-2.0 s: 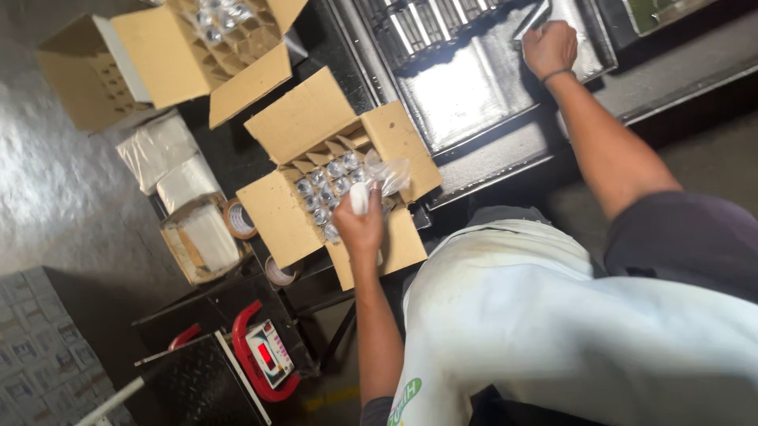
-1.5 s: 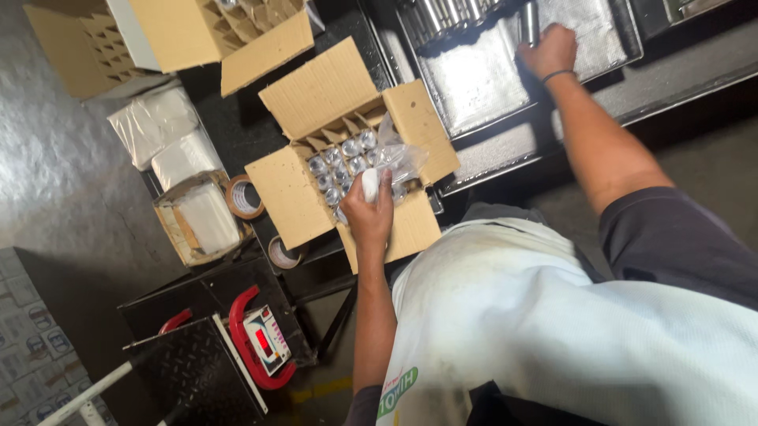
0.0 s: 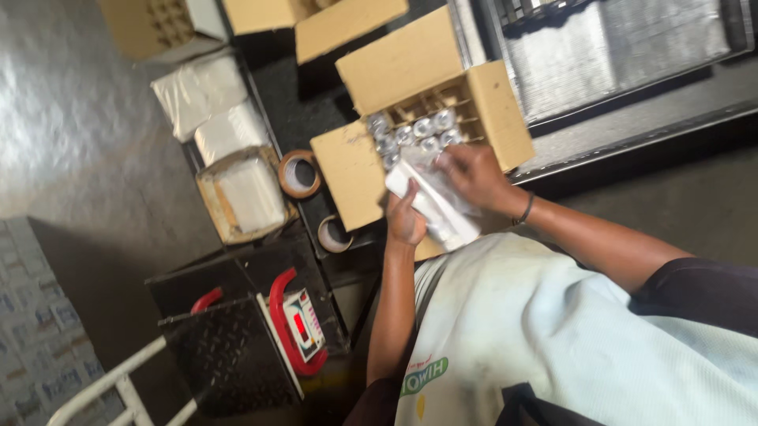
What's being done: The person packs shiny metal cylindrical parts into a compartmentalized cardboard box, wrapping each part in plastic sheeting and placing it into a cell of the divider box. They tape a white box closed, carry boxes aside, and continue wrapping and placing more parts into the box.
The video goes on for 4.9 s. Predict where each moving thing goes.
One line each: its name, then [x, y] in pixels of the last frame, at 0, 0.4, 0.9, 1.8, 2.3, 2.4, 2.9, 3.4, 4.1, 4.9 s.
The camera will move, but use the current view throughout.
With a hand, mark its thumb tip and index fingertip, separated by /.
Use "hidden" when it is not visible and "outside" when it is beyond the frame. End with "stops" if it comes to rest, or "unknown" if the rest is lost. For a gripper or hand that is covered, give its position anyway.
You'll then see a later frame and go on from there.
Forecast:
folded stack of white plastic sheets: [429, 205] [443, 173] [410, 175] [399, 229] [416, 217] [429, 217] [422, 216] [410, 200] [406, 171] [405, 213]
shiny metal cylinder: hidden hidden hidden [450, 183] [397, 117] [388, 114] stops
shiny metal cylinder: hidden hidden hidden hidden hidden hidden hidden hidden outside [466, 124]
clear plastic sheet: [431, 175] [466, 165] [433, 129] [423, 183] [391, 116] [383, 114] [391, 116] stops
clear plastic sheet: hidden hidden hidden hidden hidden hidden hidden [479, 162] [442, 132] [444, 112]
left hand: [407, 181]/[412, 167] [450, 167]/[445, 156] [419, 175]/[409, 164] [376, 200]/[383, 202] [410, 197]/[413, 190] [419, 192]/[424, 188] [413, 195]/[415, 185] [407, 172]/[416, 173] [422, 162]/[415, 165] [395, 178]/[398, 184]
right hand: [435, 171]/[436, 168] [472, 167]/[459, 143] unknown

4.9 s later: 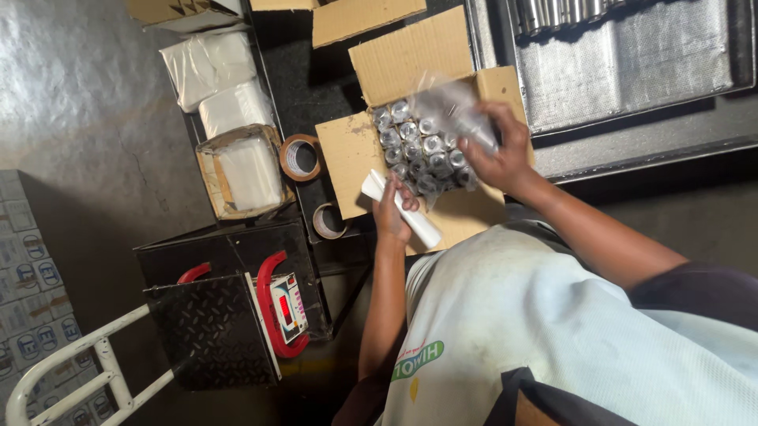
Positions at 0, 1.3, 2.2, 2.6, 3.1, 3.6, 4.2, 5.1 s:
folded stack of white plastic sheets: [402, 209] [432, 194] [400, 172] [450, 171] [420, 210] [427, 192] [392, 170] [423, 185]
shiny metal cylinder: [473, 128] [420, 106] stops
shiny metal cylinder: hidden hidden [518, 11] [445, 148] [445, 103] [441, 98] stops
clear plastic sheet: [452, 114] [420, 106] stops
clear plastic sheet: hidden hidden [438, 148] [428, 148] [441, 103] stops
clear plastic sheet: hidden hidden hidden hidden hidden [455, 159] [422, 150] [461, 155]
left hand: [396, 174]/[398, 180] [417, 171]/[419, 158] [420, 160]/[414, 166] [445, 165]/[444, 161] [417, 179]/[418, 174] [422, 159]/[431, 149] [407, 164]/[399, 168] [422, 150]/[425, 152]
right hand: [459, 139]/[465, 110] [440, 162]/[445, 157] [496, 24]/[510, 38] [462, 164]/[455, 150] [450, 112]/[450, 76] [453, 144]/[453, 147] [505, 54]/[532, 27] [480, 160]/[469, 145]

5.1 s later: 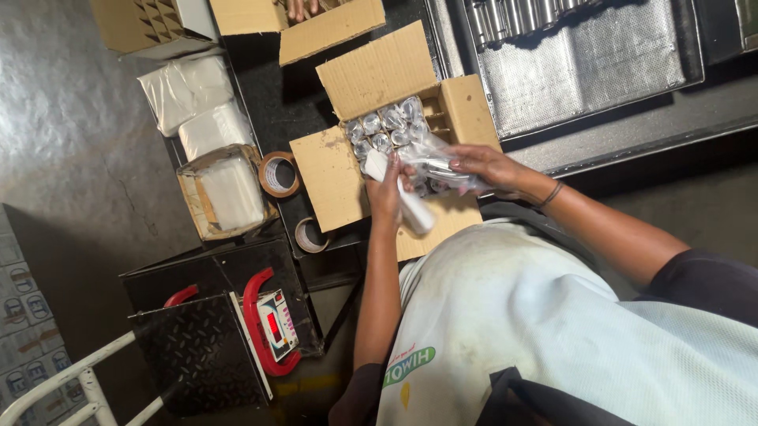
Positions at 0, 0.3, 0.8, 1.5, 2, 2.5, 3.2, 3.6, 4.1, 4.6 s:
folded stack of white plastic sheets: [402, 193] [402, 212] [423, 199] [395, 172] [434, 182] [404, 218] [408, 196] [385, 171] [399, 174] [410, 211]
shiny metal cylinder: [445, 168] [458, 177] [457, 178] [454, 178] hidden hidden hidden hidden hidden hidden
shiny metal cylinder: hidden hidden hidden hidden [429, 157] [446, 165] [447, 162] [447, 161] hidden hidden
shiny metal cylinder: hidden hidden hidden hidden hidden hidden hidden hidden [470, 92] [451, 186]
clear plastic sheet: [436, 162] [458, 177] [457, 178] [454, 178] hidden hidden hidden hidden hidden hidden
clear plastic sheet: hidden hidden [439, 167] [413, 155] [403, 158] [446, 165] [447, 162] [447, 161] hidden hidden
clear plastic sheet: hidden hidden hidden hidden hidden hidden [451, 168] [414, 167] [431, 150] [453, 184]
left hand: [398, 159]/[402, 161] [399, 182]/[399, 179] [408, 169]/[413, 160] [409, 164]/[400, 172] [434, 173]/[436, 172] [398, 185]/[399, 186] [415, 158]/[418, 158] [405, 168]/[398, 175] [415, 164]/[409, 170] [408, 173]/[414, 176]
right hand: [455, 166]/[443, 152] [461, 186]/[450, 171] [433, 152]/[434, 151] [512, 32]/[541, 9] [453, 170]/[445, 153] [452, 179]/[442, 161] [454, 149]/[455, 145] [483, 87]/[496, 51] [491, 84]/[483, 102] [447, 170]/[441, 163]

